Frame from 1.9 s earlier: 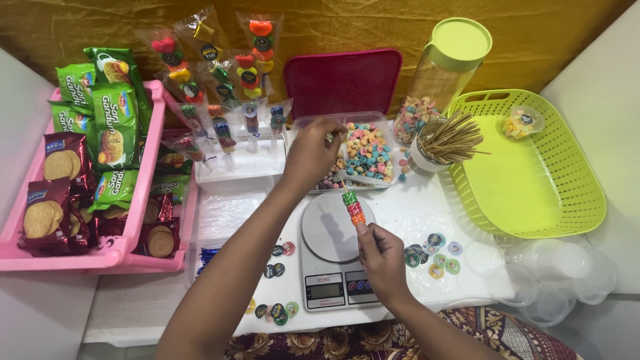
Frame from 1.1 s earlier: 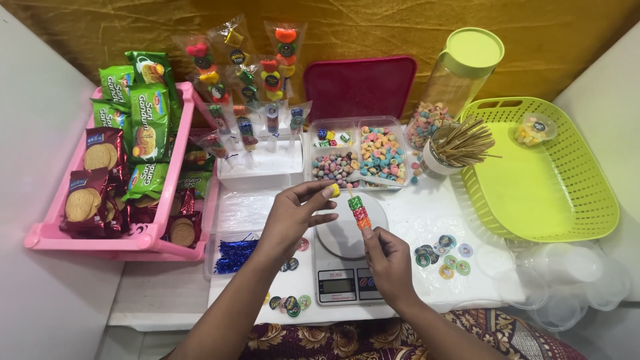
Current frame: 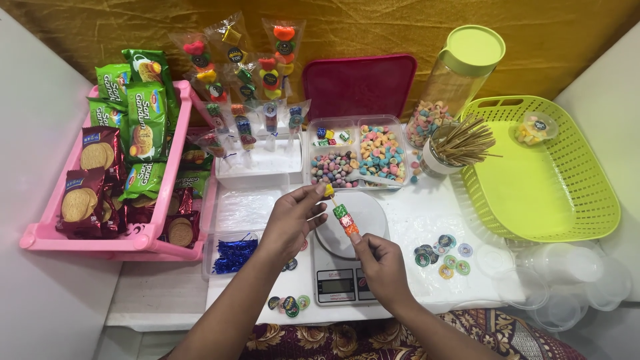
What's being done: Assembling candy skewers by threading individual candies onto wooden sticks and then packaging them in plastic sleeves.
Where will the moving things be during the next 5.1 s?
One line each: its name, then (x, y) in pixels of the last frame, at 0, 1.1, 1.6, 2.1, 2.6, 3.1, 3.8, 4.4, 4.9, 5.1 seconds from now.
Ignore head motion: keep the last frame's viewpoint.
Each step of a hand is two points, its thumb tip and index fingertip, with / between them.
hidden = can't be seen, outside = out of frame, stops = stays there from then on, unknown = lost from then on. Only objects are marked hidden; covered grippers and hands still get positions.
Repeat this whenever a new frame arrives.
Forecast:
yellow cube candy: (329, 190) (339, 198) stops
left hand: (321, 189)/(327, 190) (331, 195)/(334, 189) (334, 204)/(338, 192) (330, 198)/(337, 192) (330, 198)/(339, 196) (330, 199)/(339, 195) (292, 179)/(302, 168) (281, 230)/(280, 228) (280, 234)/(276, 231) (278, 231)/(278, 226)

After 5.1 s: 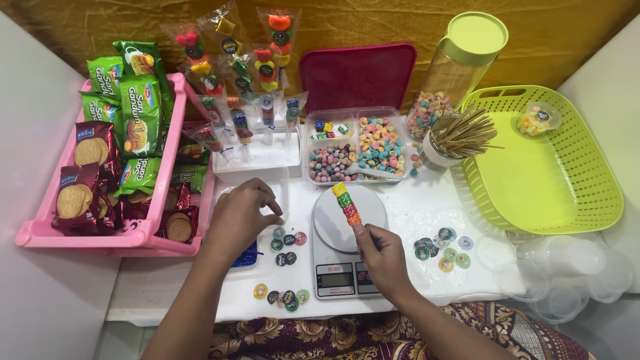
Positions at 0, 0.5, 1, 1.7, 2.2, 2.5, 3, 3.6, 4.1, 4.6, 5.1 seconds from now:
wooden skewer with colorful candies: (351, 212) (351, 212) (350, 211) (349, 213) (349, 213) (349, 212) (351, 214) (336, 224) (340, 219) (347, 216) (352, 211)
yellow cube candy: (339, 189) (337, 189) (337, 189) (337, 190) (336, 191) (336, 190) (338, 191) (320, 205) (327, 199) (336, 193) (341, 189)
clear plastic sleeve: hidden hidden hidden hidden (256, 194) (257, 184) (295, 172) (294, 173) (307, 174) (325, 167) (335, 173)
left hand: (276, 224)/(276, 220) (266, 200)/(264, 200) (263, 200)/(252, 201) (243, 205)/(248, 198) (246, 208)/(246, 197) (237, 200)/(242, 188) (297, 180)/(283, 168) (294, 177)/(285, 174) (303, 180)/(296, 175) (328, 195)/(322, 182) (347, 211)/(337, 189)
right hand: (357, 228)/(359, 256) (355, 228)/(358, 255) (356, 228)/(358, 256) (355, 229)/(357, 256) (354, 229)/(357, 257) (355, 229)/(357, 256) (356, 231)/(359, 257) (342, 241)/(347, 265) (346, 236)/(351, 261) (352, 233)/(355, 258) (356, 230)/(357, 254)

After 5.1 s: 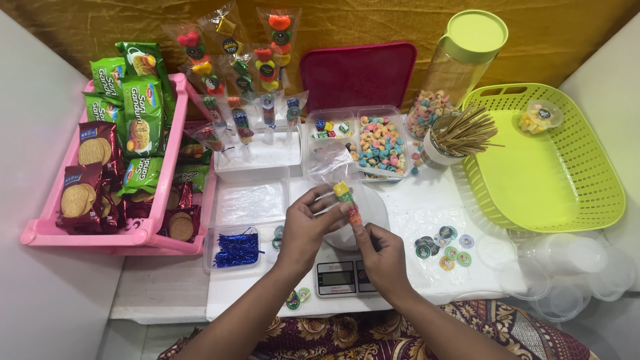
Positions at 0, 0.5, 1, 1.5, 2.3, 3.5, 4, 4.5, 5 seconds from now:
wooden skewer with colorful candies: (352, 210) (344, 204) (340, 200) (345, 196) (349, 200) (343, 197) (342, 196) (339, 189) (338, 183)
yellow cube candy: (341, 188) (332, 183) (328, 178) (334, 173) (340, 178) (334, 173) (333, 173) (329, 164) (328, 160)
left hand: (346, 210)/(337, 188) (341, 207)/(333, 184) (338, 204)/(330, 185) (347, 214)/(338, 189) (353, 224)/(346, 197) (344, 219)/(339, 193) (344, 218)/(339, 192) (347, 217)/(336, 189) (348, 217)/(342, 192)
right hand: (356, 229)/(357, 253) (356, 232)/(347, 243) (355, 234)/(348, 250) (357, 231)/(350, 246) (356, 230)/(348, 241) (352, 233)/(347, 249) (352, 233)/(347, 250) (354, 235)/(347, 249) (354, 236)/(348, 245)

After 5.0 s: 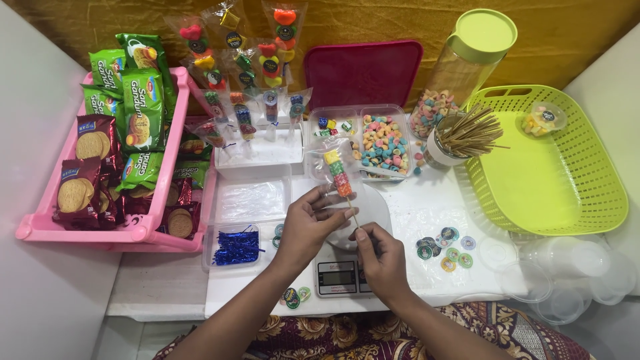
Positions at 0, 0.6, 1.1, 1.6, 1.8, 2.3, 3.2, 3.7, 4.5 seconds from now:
wooden skewer with colorful candies: (341, 181) (340, 181) (345, 182) (346, 181) (346, 181) (345, 177) (356, 188) (344, 199) (342, 224)
yellow cube candy: (332, 157) (330, 157) (336, 157) (337, 156) (337, 155) (337, 151) (349, 161) (334, 171) (329, 195)
clear plastic sleeve: (338, 177) (337, 177) (342, 179) (343, 179) (343, 179) (343, 180) (355, 193) (345, 206) (344, 231)
left hand: (351, 215)/(345, 190) (347, 208)/(342, 189) (350, 212)/(349, 197) (353, 213)/(353, 198) (354, 213)/(353, 198) (351, 208)/(350, 195) (355, 219)/(352, 190) (350, 232)/(370, 181) (344, 243)/(362, 201)
right hand: (357, 235)/(350, 243) (356, 235)/(350, 246) (357, 233)/(349, 242) (357, 234)/(349, 241) (358, 233)/(350, 241) (362, 239)/(352, 230) (362, 229)/(357, 236) (359, 247)/(356, 252) (366, 249)/(333, 232)

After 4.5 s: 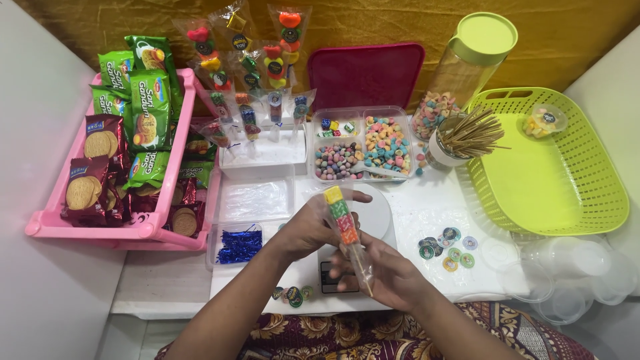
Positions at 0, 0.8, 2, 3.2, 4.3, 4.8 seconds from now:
wooden skewer with colorful candies: (346, 224) (353, 199) (364, 213) (359, 203) (351, 196) (353, 195)
yellow cube candy: (333, 195) (344, 173) (354, 188) (352, 179) (340, 173) (343, 173)
clear plastic sleeve: (348, 231) (355, 204) (364, 213) (359, 204) (351, 197) (353, 196)
left hand: (348, 243)/(365, 201) (356, 224)/(346, 184) (363, 235)/(349, 192) (356, 226)/(340, 182) (356, 216)/(329, 180) (355, 218)/(330, 180)
right hand: (370, 249)/(337, 232) (372, 247)/(389, 231) (367, 245)/(361, 234) (361, 235)/(354, 231) (366, 236)/(363, 223) (365, 237)/(383, 205)

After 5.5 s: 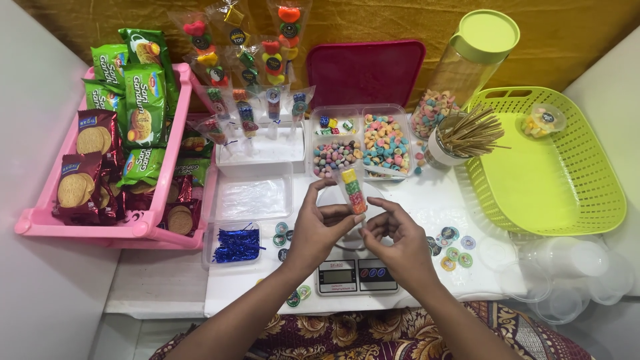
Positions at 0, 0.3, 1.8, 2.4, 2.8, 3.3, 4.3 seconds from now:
wooden skewer with colorful candies: (357, 199) (363, 202) (376, 192) (379, 189) (380, 190) (377, 190) (375, 192)
yellow cube candy: (349, 176) (359, 178) (375, 169) (379, 166) (380, 166) (376, 167) (374, 169)
clear plastic sleeve: (357, 200) (363, 203) (376, 193) (379, 190) (380, 191) (377, 191) (375, 193)
left hand: (360, 218)/(336, 182) (366, 224)/(353, 195) (349, 212)/(353, 199) (310, 202)/(312, 200) (269, 210)/(275, 200) (243, 248)/(250, 239) (232, 247)/(241, 229)
right hand: (360, 236)/(369, 200) (363, 240)/(375, 187) (370, 232)/(382, 178) (373, 227)/(387, 176) (373, 226)/(387, 175) (370, 227)/(384, 177) (369, 230)/(383, 178)

